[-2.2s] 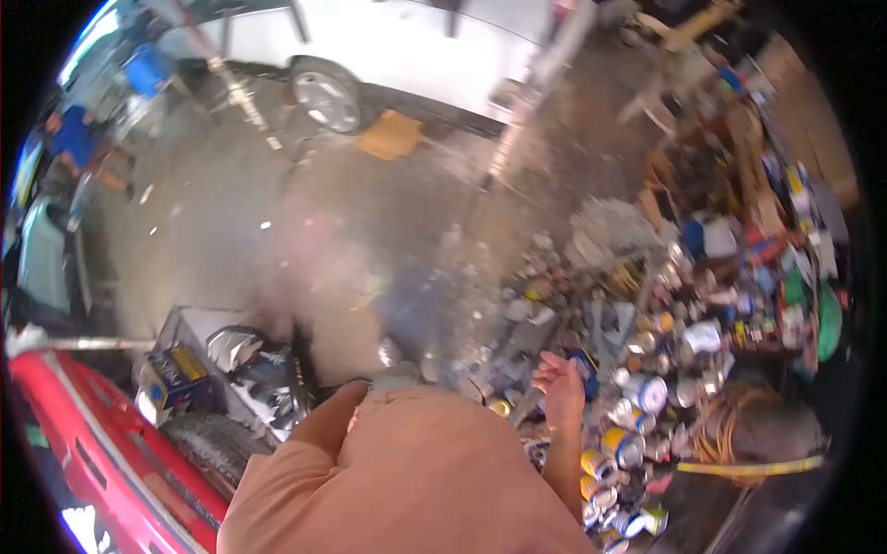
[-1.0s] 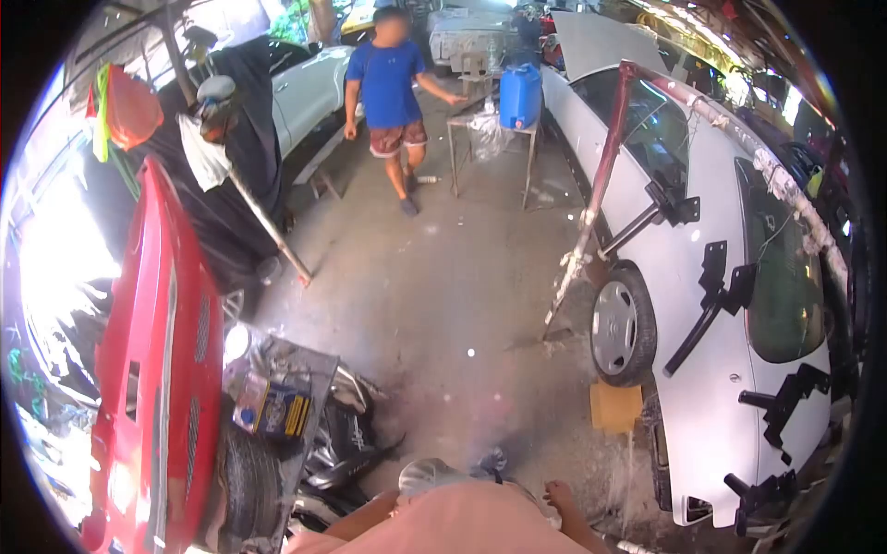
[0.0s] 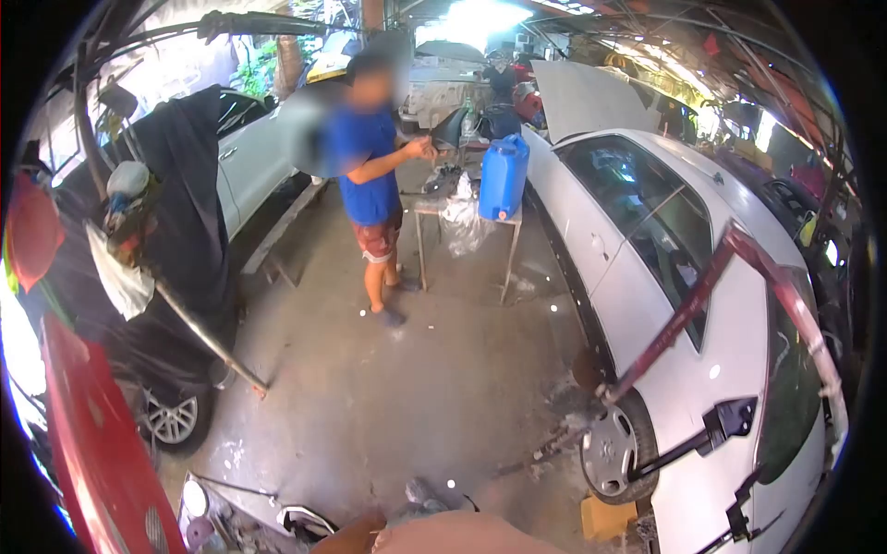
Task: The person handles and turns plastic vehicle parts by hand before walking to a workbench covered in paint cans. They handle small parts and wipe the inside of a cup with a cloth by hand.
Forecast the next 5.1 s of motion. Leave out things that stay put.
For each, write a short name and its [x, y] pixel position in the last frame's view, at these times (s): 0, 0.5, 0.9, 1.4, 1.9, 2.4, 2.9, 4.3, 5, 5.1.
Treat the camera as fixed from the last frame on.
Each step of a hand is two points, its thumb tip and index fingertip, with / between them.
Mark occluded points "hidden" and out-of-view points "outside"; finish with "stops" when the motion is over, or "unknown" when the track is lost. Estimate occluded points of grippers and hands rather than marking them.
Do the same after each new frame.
curved black plastic fairing panel: [448, 132] [448, 132] [448, 132] [448, 132] [448, 132] [435, 130] [435, 137] [459, 132] [458, 147] [457, 148]
left hand: [383, 520]/[382, 521] [387, 454]/[383, 455] [383, 382]/[380, 386] [432, 303]/[431, 309] [434, 260]/[432, 264] [438, 246]/[438, 250] [449, 184]/[451, 182] [458, 147]/[457, 149] [455, 135]/[453, 137] [458, 135]/[457, 137]
right hand: [512, 509]/[513, 511] [494, 425]/[495, 431] [504, 380]/[506, 383] [485, 252]/[485, 257] [463, 138]/[470, 134] [450, 135]/[448, 136] [456, 143]/[455, 144] [460, 132]/[466, 139] [465, 132]/[461, 139] [466, 134]/[459, 141]

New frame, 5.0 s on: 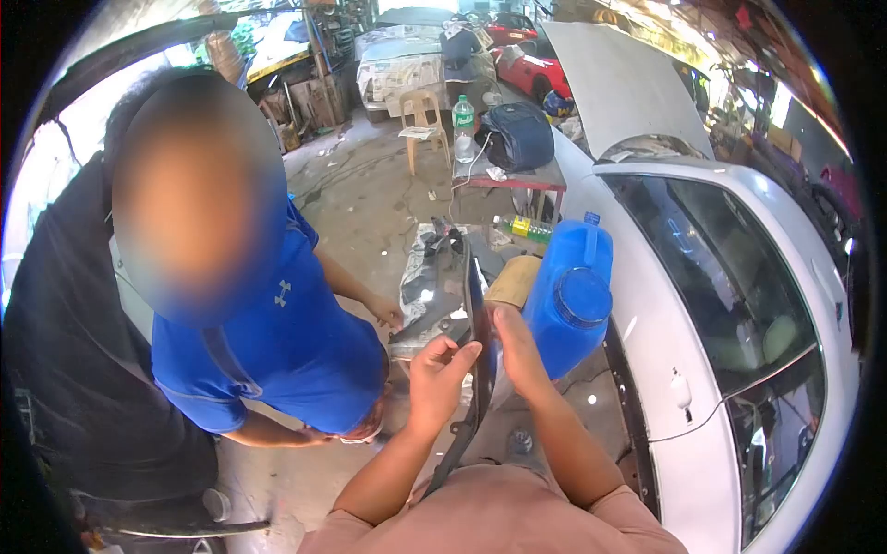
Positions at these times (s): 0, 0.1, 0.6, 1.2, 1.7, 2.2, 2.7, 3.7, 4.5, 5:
curved black plastic fairing panel: [478, 353] [480, 373] [489, 377] [461, 415] [447, 421] [437, 445] [441, 474] [440, 472] [450, 482] [454, 515]
small broken black plastic tab: hidden hidden hidden hidden hidden hidden hidden hidden [439, 502] [453, 544]
left hand: [473, 345]/[467, 357] [481, 348]/[480, 355] [477, 360]/[493, 350] [448, 399]/[459, 401] [428, 414]/[436, 422] [422, 451]/[435, 458] [432, 487]/[448, 494] [432, 487]/[446, 491] [449, 499]/[457, 506] [464, 535]/[465, 532]
right hand: [499, 313]/[484, 315] [502, 308]/[479, 320] [502, 328]/[484, 346] [479, 367]/[459, 383] [451, 375]/[448, 385] [429, 404]/[435, 414] [421, 443]/[429, 449] [422, 445]/[431, 451] [428, 456]/[441, 460] [422, 333]/[420, 345]

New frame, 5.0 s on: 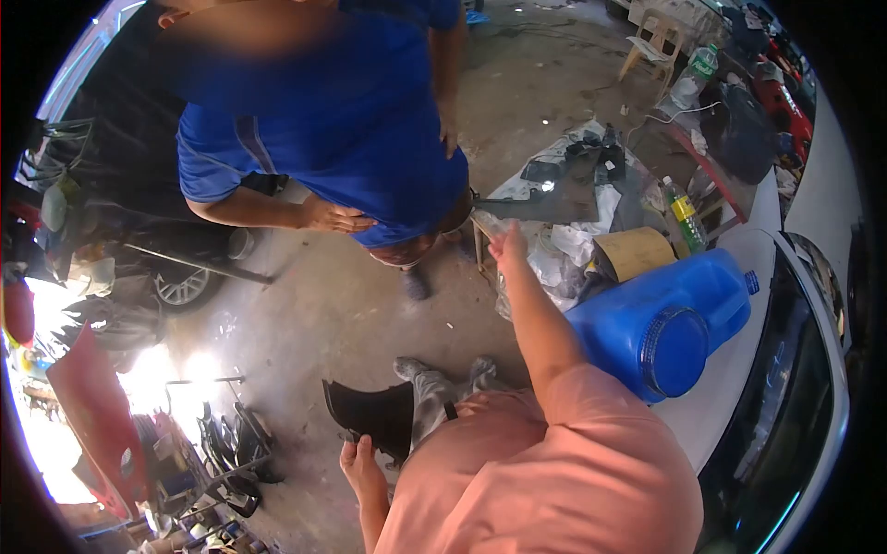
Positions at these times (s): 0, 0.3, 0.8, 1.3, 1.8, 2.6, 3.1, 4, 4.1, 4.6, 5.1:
curved black plastic fairing panel: [377, 413] [371, 438] [363, 435] [336, 436] [266, 485] [240, 538] [227, 546] outside outside outside outside
dusty black plastic fairing panel with tabs: [565, 198] [565, 198] [568, 189] [565, 252] [349, 350] [264, 416] [306, 399] [251, 499] [249, 499] [241, 501] [231, 469]
small broken black plastic tab: [351, 436] [349, 463] [338, 459] [313, 458] [254, 501] [245, 552] outside outside outside outside outside
left hand: [366, 436]/[369, 435] [366, 461]/[366, 458] [354, 458]/[358, 459] [326, 456]/[330, 455] [261, 498]/[262, 494] [244, 546]/[247, 546] [228, 550]/[235, 553] outside outside outside outside
right hand: [513, 218]/[503, 228] [527, 204]/[517, 213] [525, 210]/[526, 211] [520, 292]/[522, 289] [368, 405]/[375, 403] [271, 439]/[274, 445] [300, 386]/[303, 384] [229, 514]/[230, 508] [227, 513]/[225, 505] [217, 523]/[220, 522] [214, 500]/[213, 494]

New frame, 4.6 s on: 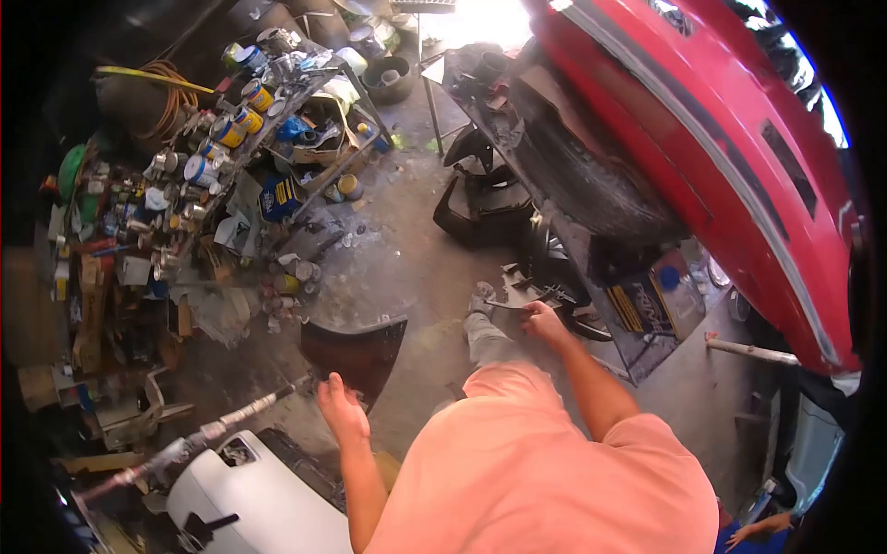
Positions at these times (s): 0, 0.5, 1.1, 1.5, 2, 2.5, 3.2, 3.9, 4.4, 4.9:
curved black plastic fairing panel: [356, 355] [385, 292] [380, 294] [352, 256] [304, 212] [282, 264] [402, 291] [413, 284] [422, 281] [422, 257]
dusty black plastic fairing panel with tabs: [520, 294] [546, 243] [474, 269] [474, 269] [474, 269] [474, 269] [474, 269] [495, 259] [506, 208] [505, 196]
small broken black plastic tab: [370, 376] [355, 296] hidden hidden hidden hidden hidden hidden hidden [394, 256]
left hand: [332, 374]/[338, 376] [364, 299]/[362, 312] [361, 295]/[358, 307] [330, 265]/[334, 268] [259, 218]/[266, 218] [254, 248]/[264, 246] [396, 278]/[403, 273] [405, 270]/[414, 266] [402, 274]/[410, 272] [401, 257]/[406, 261]
right hand: [530, 319]/[522, 310] [526, 239]/[533, 233] [494, 213]/[506, 201] [422, 284]/[416, 271] [355, 229]/[365, 225] [409, 281]/[422, 281] [509, 233]/[508, 230] [518, 256]/[519, 257] [507, 219]/[493, 218] [436, 227]/[442, 220]

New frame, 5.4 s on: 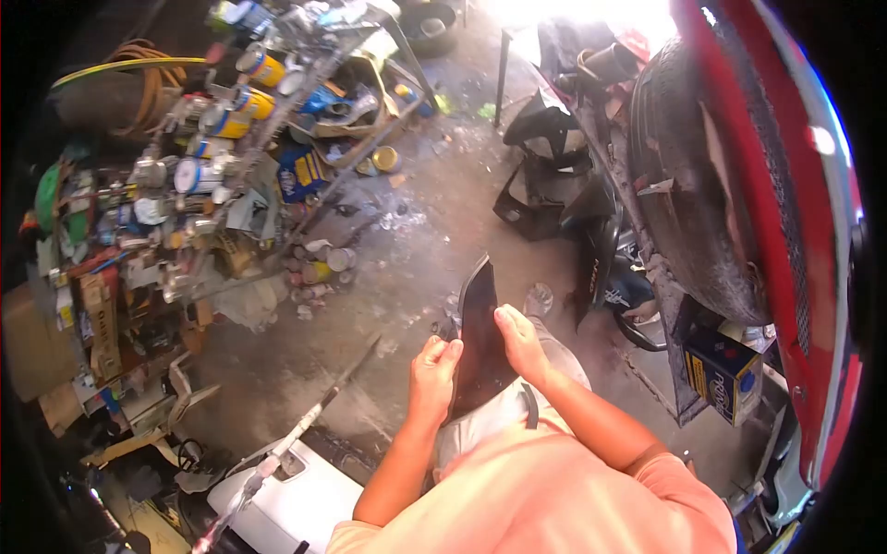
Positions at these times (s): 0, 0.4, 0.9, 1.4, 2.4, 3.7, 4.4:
curved black plastic fairing panel: [480, 339] [454, 395] [445, 419] [451, 481] [474, 523] [453, 487] [468, 484]
small broken black plastic tab: [448, 330] [396, 410] [370, 440] [352, 475] outside [388, 504] [413, 509]
left hand: [458, 345]/[461, 351] [411, 428]/[385, 397] [386, 456]/[366, 438] [362, 508]/[338, 436] outside [400, 523]/[395, 510] [415, 528]/[416, 515]
right hand: [499, 312]/[496, 327] [480, 347]/[470, 369] [467, 391]/[475, 382] [477, 529]/[475, 530] [510, 531]/[515, 503] [483, 465]/[461, 452] [500, 464]/[495, 464]

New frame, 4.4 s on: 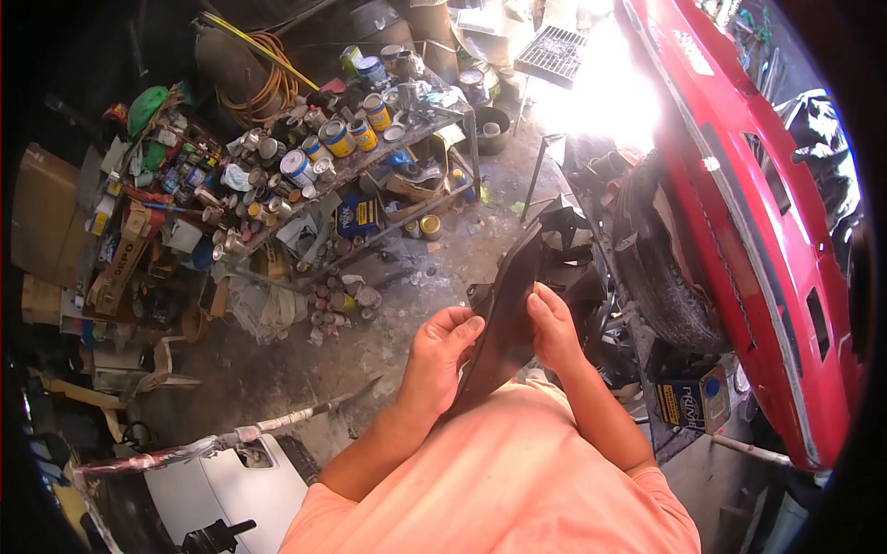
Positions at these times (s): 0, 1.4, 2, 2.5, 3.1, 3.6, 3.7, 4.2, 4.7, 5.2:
curved black plastic fairing panel: [503, 325] [395, 352] [377, 380] [388, 374] [399, 372] [405, 362] [407, 361] [409, 357] [420, 361] [427, 356]
small broken black plastic tab: [480, 298] hidden [336, 369] [346, 363] [360, 364] [370, 366] [372, 365] [371, 361] [383, 357] [392, 356]
left hand: [474, 322]/[475, 317] [372, 339]/[374, 331] [346, 377]/[341, 378] [358, 376]/[350, 375] [370, 378]/[360, 378] [382, 379]/[378, 376] [382, 379]/[380, 374] [381, 375]/[376, 373] [390, 369]/[387, 369] [399, 369]/[395, 369]
right hand: [527, 294]/[523, 305] [391, 311]/[374, 323] [366, 348]/[358, 368] [377, 339]/[372, 361] [391, 340]/[385, 359] [407, 337]/[404, 345] [408, 336]/[408, 344] [411, 332]/[418, 340] [422, 333]/[430, 347] [433, 330]/[440, 339]

